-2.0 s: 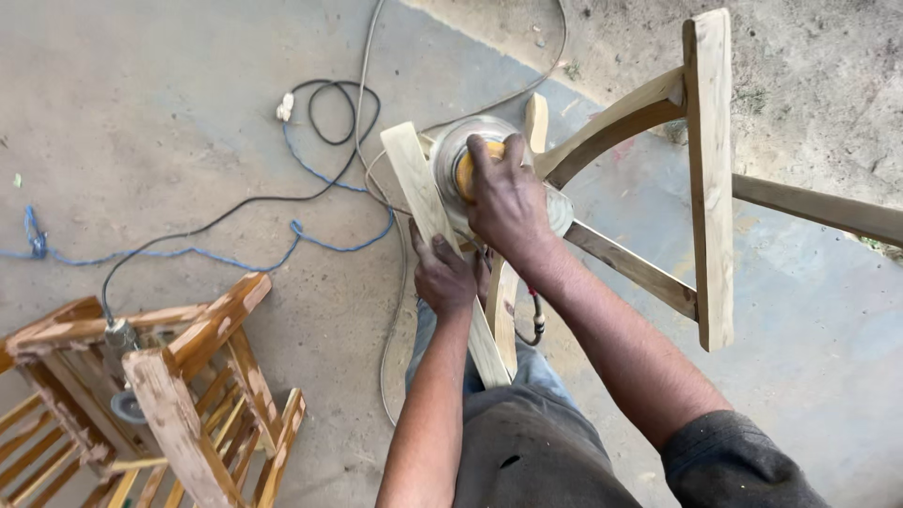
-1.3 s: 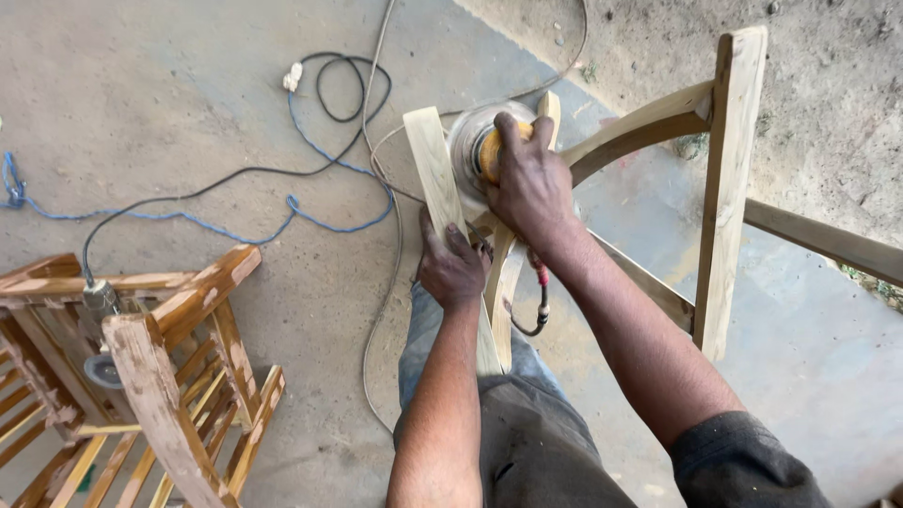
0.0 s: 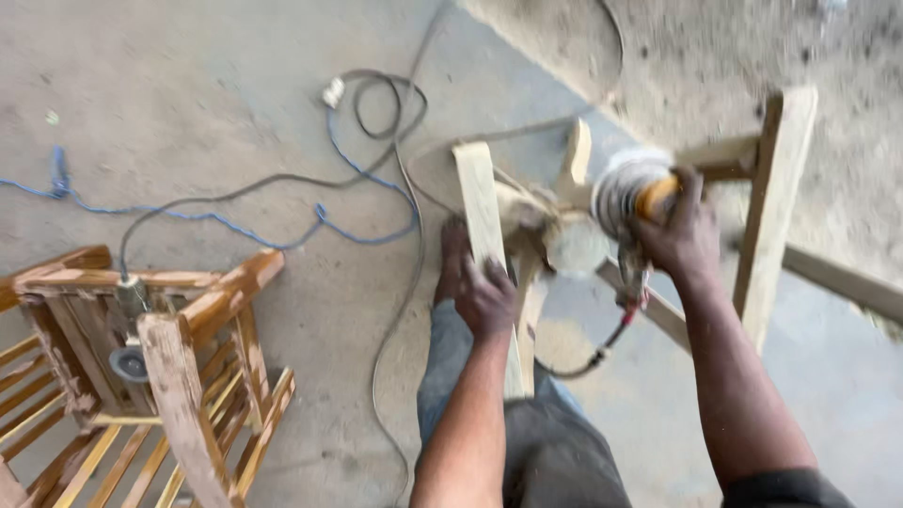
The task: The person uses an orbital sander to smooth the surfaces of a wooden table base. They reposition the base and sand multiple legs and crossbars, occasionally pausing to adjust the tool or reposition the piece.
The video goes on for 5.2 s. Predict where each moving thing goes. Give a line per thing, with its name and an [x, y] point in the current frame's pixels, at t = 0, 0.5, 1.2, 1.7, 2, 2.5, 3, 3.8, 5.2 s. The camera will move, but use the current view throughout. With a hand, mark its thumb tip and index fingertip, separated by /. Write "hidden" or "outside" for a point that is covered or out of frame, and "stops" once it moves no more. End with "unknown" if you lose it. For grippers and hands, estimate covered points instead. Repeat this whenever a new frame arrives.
orbital sander with orange top: [639, 198] [541, 194] [524, 182] [517, 176] [511, 243] [659, 289] [620, 391] [659, 361] [669, 362]
grey air hose with red connector: [571, 374] [553, 377] [551, 355] [548, 368] [561, 384] [582, 409] [579, 390] [595, 350] [612, 337]
left hand: [491, 254]/[463, 242] [491, 253]/[460, 240] [473, 256]/[448, 251] [459, 254]/[430, 246] [457, 256]/[431, 250] [467, 243]/[439, 234] [486, 238]/[429, 211] [657, 425]/[637, 337] [691, 426]/[667, 341]
right hand: [620, 221]/[665, 159] [530, 230]/[558, 172] [519, 218]/[539, 160] [510, 217]/[525, 155] [492, 259]/[504, 210] [625, 316]/[681, 280] [597, 405]/[646, 388] [632, 368]/[674, 347] [662, 369]/[688, 346]

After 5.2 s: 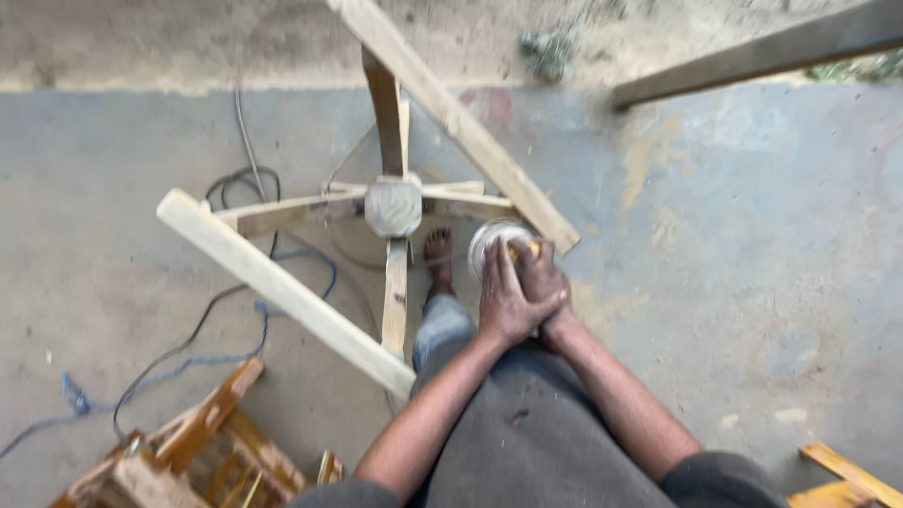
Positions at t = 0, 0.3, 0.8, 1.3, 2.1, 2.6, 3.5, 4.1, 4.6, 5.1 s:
orbital sander with orange top: [506, 253] [499, 243] [492, 232] [514, 257] [504, 266] [454, 229] [347, 67] [364, 84] [366, 87] [376, 87]
grey air hose with red connector: [440, 262] [437, 263] [434, 266] [443, 265] [435, 274] [408, 272] [418, 216] stops
left hand: [564, 295]/[498, 235] [547, 289]/[483, 227] [539, 276]/[475, 210] [563, 307]/[503, 238] [561, 297]/[501, 240] [485, 259]/[420, 223] [314, 243]/[236, 249] [311, 244]/[237, 245] stops
right hand: [503, 262]/[508, 228] [487, 246]/[488, 211] [480, 240]/[485, 210] [513, 264]/[520, 231] [492, 267]/[496, 236] [453, 256]/[447, 204] [331, 93]/[315, 22] [365, 115]/[343, 53] [373, 119]/[349, 55] [376, 120]/[361, 59]

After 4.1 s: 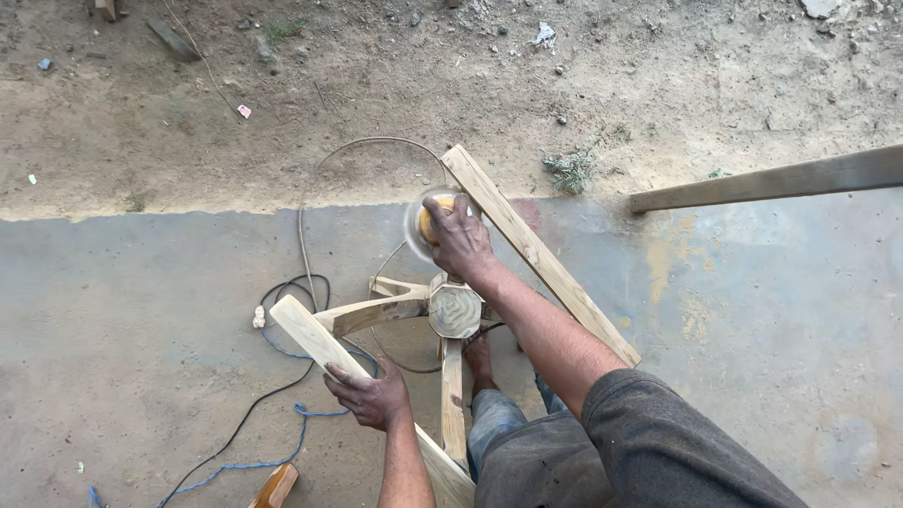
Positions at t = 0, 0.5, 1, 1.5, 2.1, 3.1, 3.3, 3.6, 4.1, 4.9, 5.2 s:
orbital sander with orange top: [439, 222] [441, 223] [449, 223] [550, 334] outside outside [858, 208] [745, 132] [641, 89] [554, 307] [461, 201]
grey air hose with red connector: [488, 329] [488, 326] [487, 327] [527, 409] [628, 410] [691, 331] [672, 308] [646, 273] [698, 292] [675, 320] [645, 242]
left hand: [382, 356]/[321, 361] [382, 353]/[319, 358] [382, 352]/[322, 354] [379, 338]/[315, 344] [498, 367]/[471, 346] [558, 319]/[544, 313] [555, 316]/[546, 315] [541, 330]/[534, 328] [697, 310]/[689, 304] [681, 360]/[686, 381] [667, 283]/[673, 304]
right hand: [438, 245]/[424, 200] [444, 247]/[429, 200] [447, 249]/[438, 203] [552, 357]/[567, 306] outside outside [889, 216]/[895, 163] [795, 117]/[761, 78] [667, 51]/[623, 59] [577, 293]/[539, 312] [474, 211]/[434, 184]

